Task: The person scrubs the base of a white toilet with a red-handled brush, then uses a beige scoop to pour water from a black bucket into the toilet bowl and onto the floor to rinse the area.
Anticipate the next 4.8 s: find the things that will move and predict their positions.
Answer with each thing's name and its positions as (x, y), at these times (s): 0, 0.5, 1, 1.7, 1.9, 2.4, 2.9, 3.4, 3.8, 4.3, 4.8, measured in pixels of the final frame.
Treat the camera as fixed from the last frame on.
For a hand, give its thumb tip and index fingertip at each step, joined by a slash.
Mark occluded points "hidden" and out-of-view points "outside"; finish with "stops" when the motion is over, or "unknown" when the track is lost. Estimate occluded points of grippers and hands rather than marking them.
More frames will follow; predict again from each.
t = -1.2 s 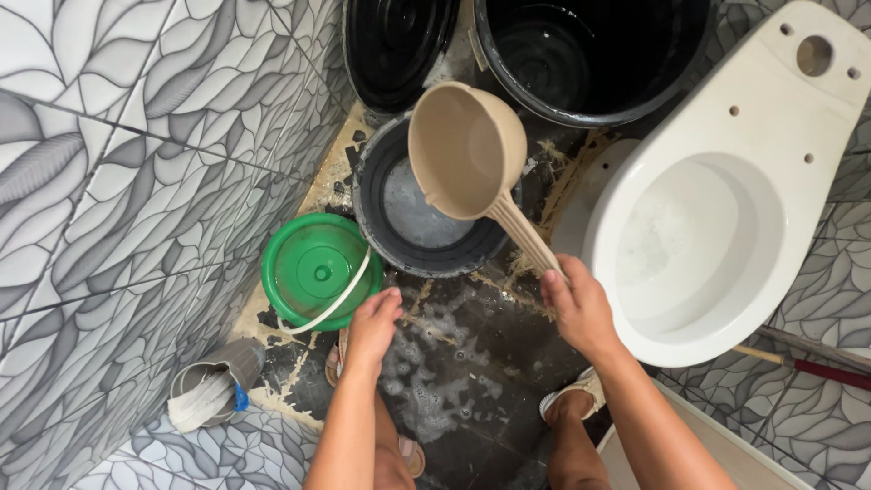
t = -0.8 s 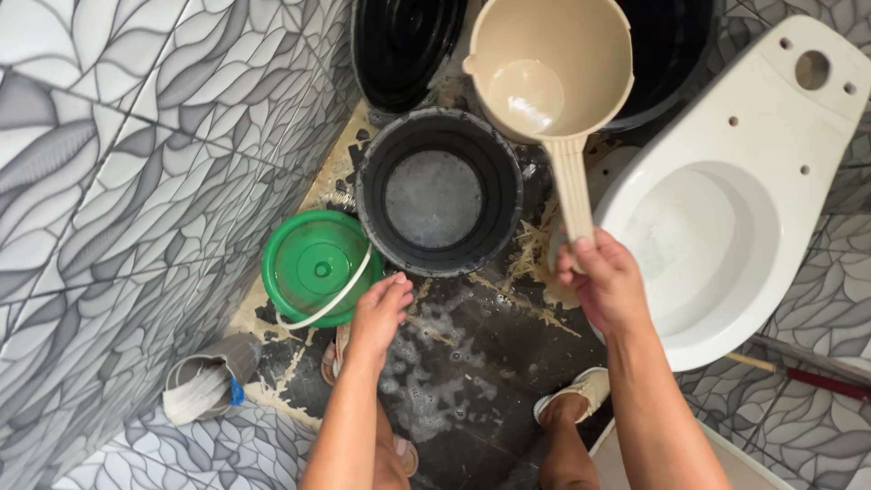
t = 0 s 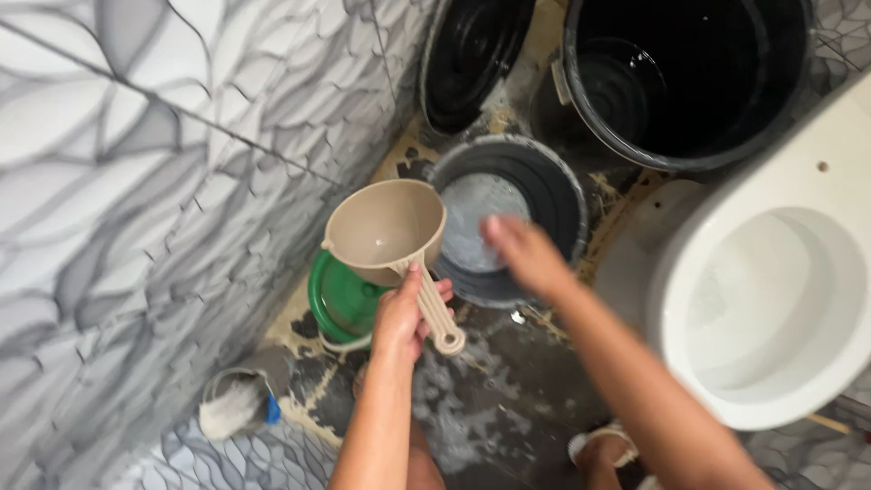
beige plastic scoop: (392, 241) (406, 157) (425, 151) (597, 207) (614, 205) (633, 201) (718, 193) (730, 109) (712, 119) (656, 130) (662, 175)
large round black lid: (474, 54) (482, 31) (488, 66) (626, 91) (638, 81) (650, 88) (653, 172) stops
left hand: (415, 263)/(438, 279) (420, 225)/(435, 248) (409, 245)/(422, 260) (498, 269)/(501, 278) (504, 271)/(504, 282) (511, 271)/(506, 279) (578, 243)/(574, 257) (519, 299)/(513, 302) (494, 326)/(490, 323) (537, 346)/(528, 336) (479, 342)/(476, 333)
right hand: (492, 224)/(483, 231) (421, 76)/(430, 53) (531, 45)/(549, 43) (653, 181)/(638, 180) (657, 166)/(645, 176) (624, 160)/(671, 160) (586, 333)/(563, 317) (613, 203)/(600, 206) (615, 207)/(626, 197) (555, 241)/(589, 217) (504, 290)/(518, 278)

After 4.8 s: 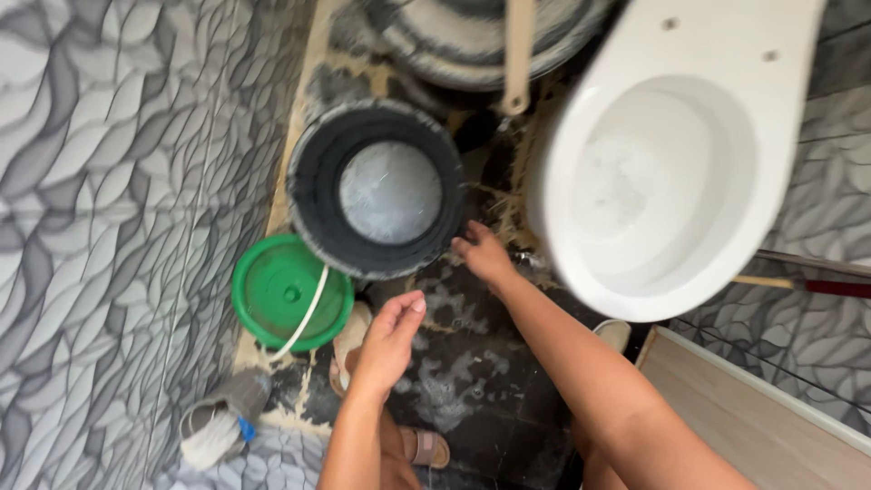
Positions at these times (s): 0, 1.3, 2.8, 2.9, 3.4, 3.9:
small dark gray bucket: (377, 189) (318, 179) (309, 311) stops
left hand: (421, 308)/(424, 299) (355, 327)/(362, 316) (529, 403)/(518, 362) (541, 434)/(529, 391) outside/(398, 483) outside
right hand: (456, 239)/(472, 220) (441, 212)/(467, 163) (662, 420)/(667, 362) (677, 477)/(682, 415) outside outside

